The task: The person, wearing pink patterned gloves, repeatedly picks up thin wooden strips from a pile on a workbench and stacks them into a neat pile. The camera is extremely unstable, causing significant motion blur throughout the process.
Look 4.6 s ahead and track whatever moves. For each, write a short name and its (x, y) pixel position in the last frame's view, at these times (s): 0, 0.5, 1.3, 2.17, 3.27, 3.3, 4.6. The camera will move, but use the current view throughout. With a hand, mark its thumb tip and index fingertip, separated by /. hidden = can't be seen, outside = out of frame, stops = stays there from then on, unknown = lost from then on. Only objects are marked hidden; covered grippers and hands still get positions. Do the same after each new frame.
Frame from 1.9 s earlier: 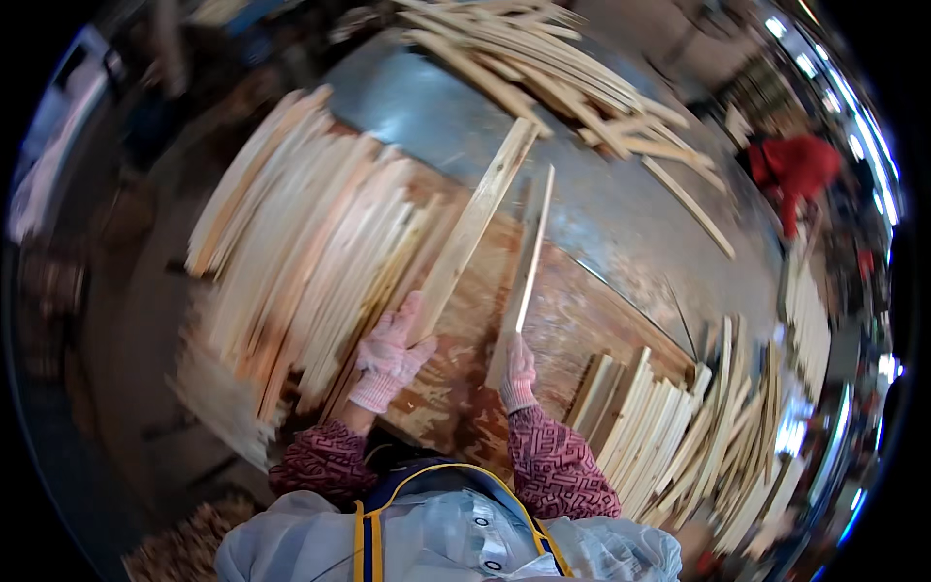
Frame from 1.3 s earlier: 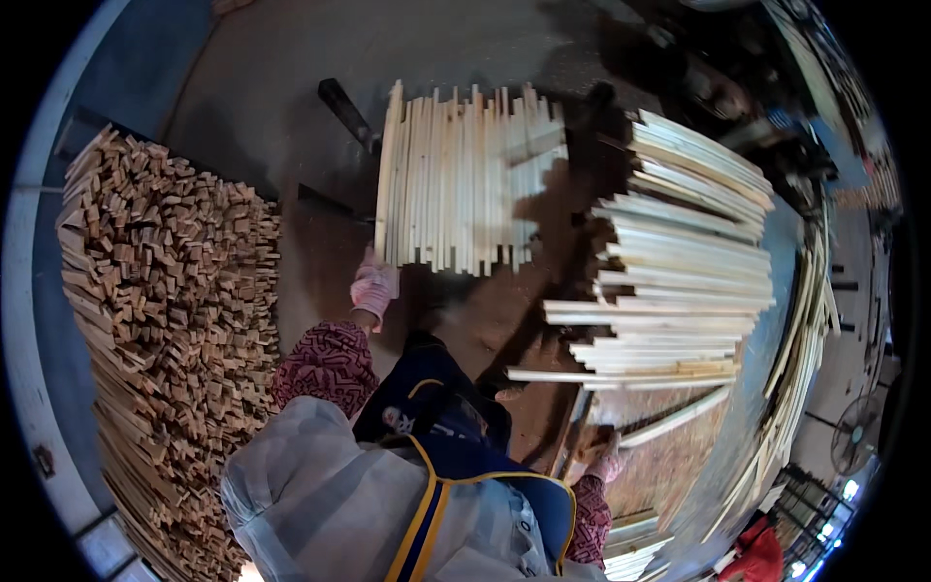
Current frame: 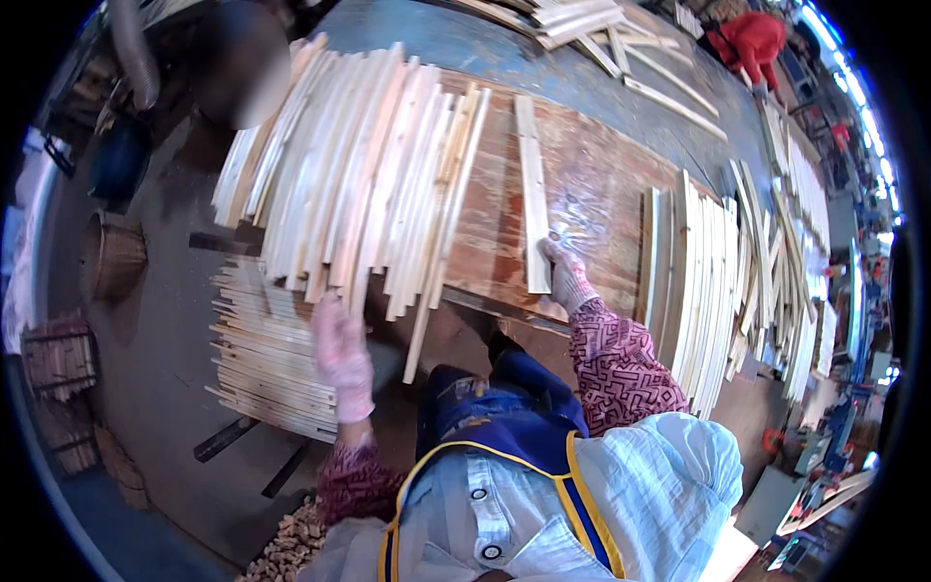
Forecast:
pale wooden strip: (532, 192) (510, 144) (533, 158) stops
small bundle of wooden strips: (579, 17) (579, 17) (591, 52) (603, 182) (552, 160) stops
pale wooden strip: hidden hidden hidden (582, 51) (582, 51) (582, 51) (533, 119)
left hand: (356, 319)/(334, 296) (517, 215)/(496, 202) (589, 59)/(572, 55) (586, 255)/(565, 237) (605, 176)/(587, 154) (609, 159)/(592, 140) (524, 200)/(503, 171)
right hand: (545, 240)/(536, 243) (566, 166)/(556, 167) (593, 70)/(585, 73) (596, 227)/(608, 209) (760, 253)/(785, 247) (764, 248)/(789, 246) (621, 120)/(600, 125)

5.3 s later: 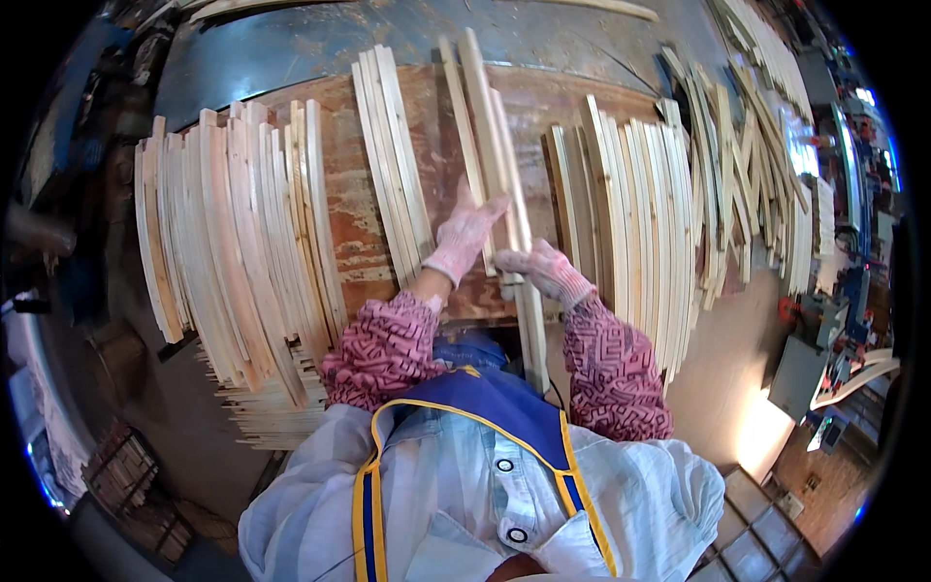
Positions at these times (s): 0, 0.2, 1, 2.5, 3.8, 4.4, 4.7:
handful of wooden strips: (492, 175) (510, 209) hidden hidden hidden hidden hidden
wide bundle of aligned wooden strips: hidden hidden (410, 193) (433, 200) (666, 219) (676, 232) (682, 210)
left hand: (509, 204)/(455, 182) (470, 191)/(455, 164) (422, 223)/(365, 190) (414, 207)/(387, 196) (642, 305)/(618, 229) (644, 258)/(640, 210) (455, 98)/(438, 78)
right hand: (505, 262)/(507, 261) (529, 224)/(502, 235) (430, 182)/(454, 159) (472, 188)/(488, 184) (681, 263)/(703, 253) (687, 255)/(687, 245) (706, 138)/(713, 129)

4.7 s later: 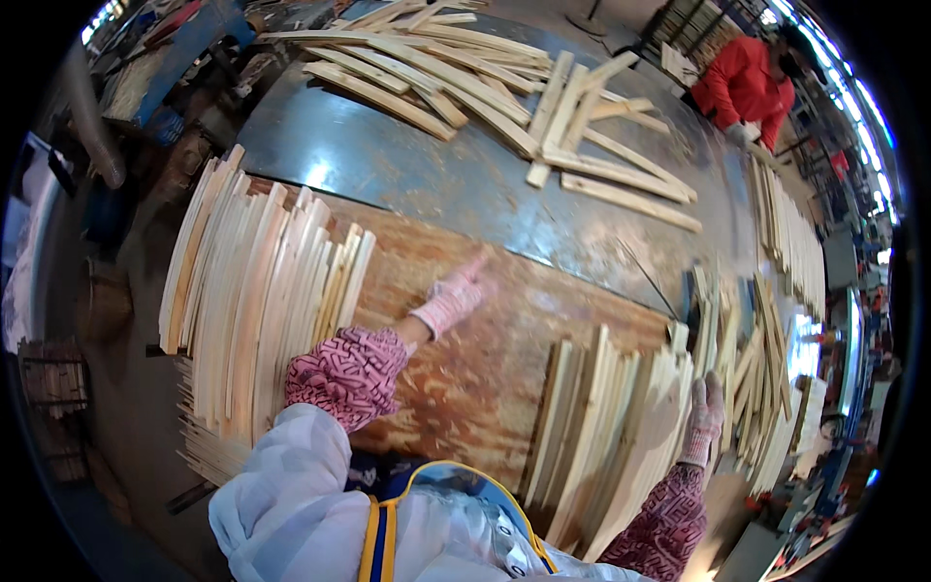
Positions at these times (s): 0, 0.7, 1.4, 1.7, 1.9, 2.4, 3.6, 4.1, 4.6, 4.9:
pinkish wooden strip: hidden hidden (414, 337) (374, 339) (383, 338) (398, 294) (387, 329) stops
pale wooden strip: hidden hidden (528, 314) (467, 356) (459, 361) (407, 296) (395, 330) stops
pale wooden strip with a knot: hidden hidden hidden hidden hidden hidden (478, 291) (398, 318) (406, 334) (406, 334)
tan wooden strip: hidden hidden hidden hidden hidden hidden hidden (478, 305) (451, 329) (434, 314)
pale wooden strip with knots: hidden hidden hidden hidden hidden hidden (462, 240) (470, 259) (486, 242) (478, 253)
left hand: (492, 292)/(486, 263) (400, 121)/(395, 118) (411, 358)/(413, 342) (378, 364)/(399, 369) (389, 371)/(407, 375) (398, 392)/(383, 369) (469, 347)/(460, 329) (396, 405)/(366, 367) (450, 388)/(450, 374) (424, 388)/(426, 383)
right hand: (696, 381)/(707, 370) (470, 140)/(471, 126) (500, 414)/(521, 386) (474, 401)/(467, 399) (477, 392)/(445, 396) (436, 307)/(446, 287) (473, 387)/(472, 380) (460, 399)/(491, 369) (479, 372)/(483, 365) (440, 340)/(481, 309)

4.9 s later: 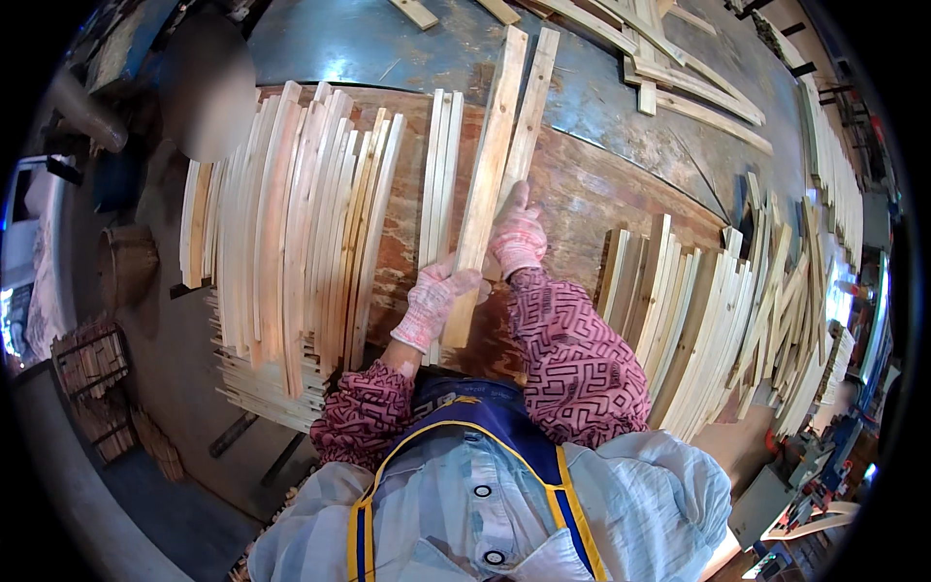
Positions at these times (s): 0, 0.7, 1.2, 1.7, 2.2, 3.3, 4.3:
tan wooden strip: (487, 182) (169, 192) (185, 177) (172, 206) hidden hidden hidden
pale wooden strip with knots: (529, 124) (510, 177) (524, 181) (538, 204) (518, 206) (478, 203) (478, 203)
pale wooden strip: hidden hidden hidden hidden hidden (395, 30) (457, 193)
yellowish wooden strip: hidden hidden hidden hidden hidden (519, 29) (514, 171)
left hand: (474, 274)/(476, 269) (204, 257)/(194, 246) (212, 248)/(195, 224) (248, 265)/(273, 240) (431, 230)/(393, 208) (399, 42)/(411, 35) (463, 300)/(456, 295)
right hand: (488, 224)/(531, 190) (517, 292)/(558, 256) (522, 292)/(559, 262) (520, 284)/(529, 273) (511, 303)/(513, 283) (556, 86)/(552, 86) (443, 237)/(449, 222)

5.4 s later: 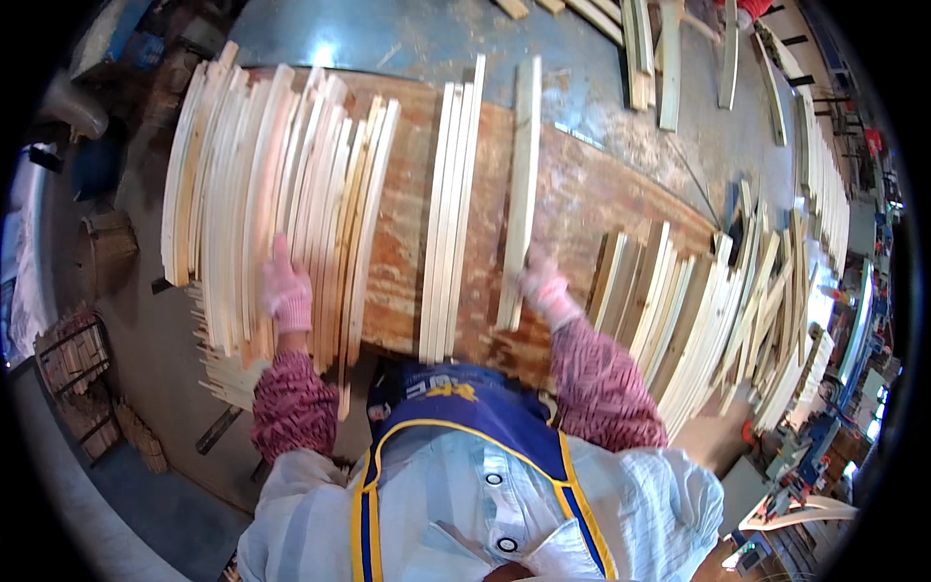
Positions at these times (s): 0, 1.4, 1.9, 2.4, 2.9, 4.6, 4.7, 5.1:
tan wooden strip: hidden (415, 94) (398, 202) (409, 212) (312, 284) hidden hidden hidden
whitish wooden strip: hidden (523, 82) (551, 164) (507, 194) (474, 190) (564, 234) (538, 222) (475, 210)
left hand: (297, 261)/(275, 231) (416, 178)/(420, 175) (379, 244)/(406, 260) (411, 263)/(423, 253) (361, 295)/(346, 272) (226, 380)/(220, 371) (256, 382)/(242, 367) (468, 309)/(439, 257)
right hand: (512, 273)/(516, 249) (532, 210)/(570, 192) (561, 256)/(553, 261) (482, 322)/(486, 301) (430, 296)/(412, 264) (542, 292)/(538, 296) (516, 291)/(511, 288) (516, 271)/(536, 251)

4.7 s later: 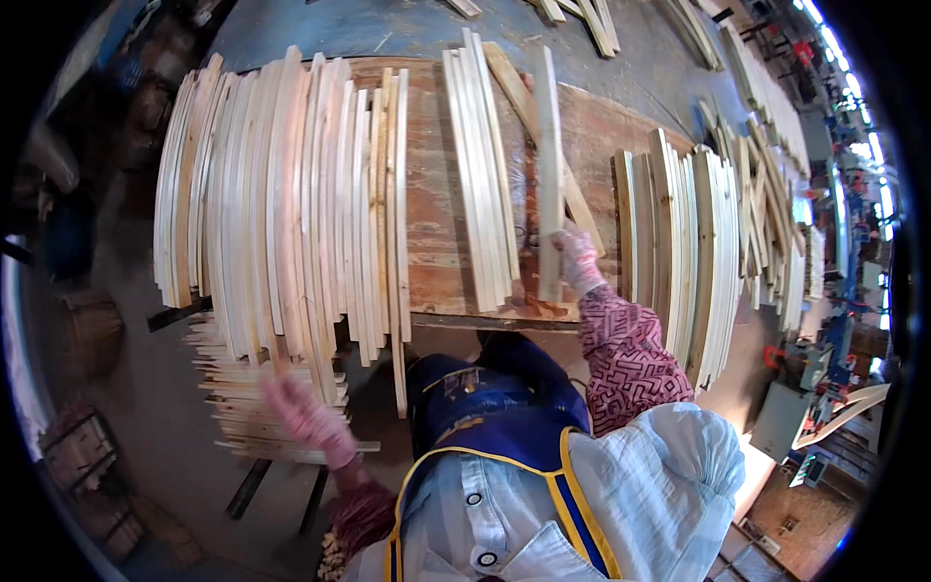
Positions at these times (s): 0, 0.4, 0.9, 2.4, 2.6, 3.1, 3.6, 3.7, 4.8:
yellowish wooden strip: (532, 128) (546, 122) (562, 163) (501, 106) hidden hidden hidden hidden hidden
whitish wooden strip: (548, 172) (487, 173) (487, 173) (487, 173) hidden hidden hidden hidden hidden
pinkish wooden strip: hidden hidden hidden outside (418, 18) (396, 124) (452, 164) (452, 164) hidden
yellowish wooden strip: hidden hidden hidden outside outside (538, 15) (513, 163) stops
left hand: (297, 384)/(274, 372) (512, 256)/(474, 208) (524, 237)/(486, 191) (377, 87)/(346, 70) (450, 8)/(449, 24) (436, 211)/(401, 194) (477, 238)/(444, 220) (470, 237)/(442, 224) (495, 58)/(487, 56)
right hand: (551, 231)/(545, 231) (550, 206)/(561, 185) (571, 205)/(556, 205) (466, 15)/(463, 12) (489, 20)/(482, 21) (558, 78)/(544, 76) (540, 253)/(542, 229) (542, 193)/(545, 172) (586, 45)/(585, 51)

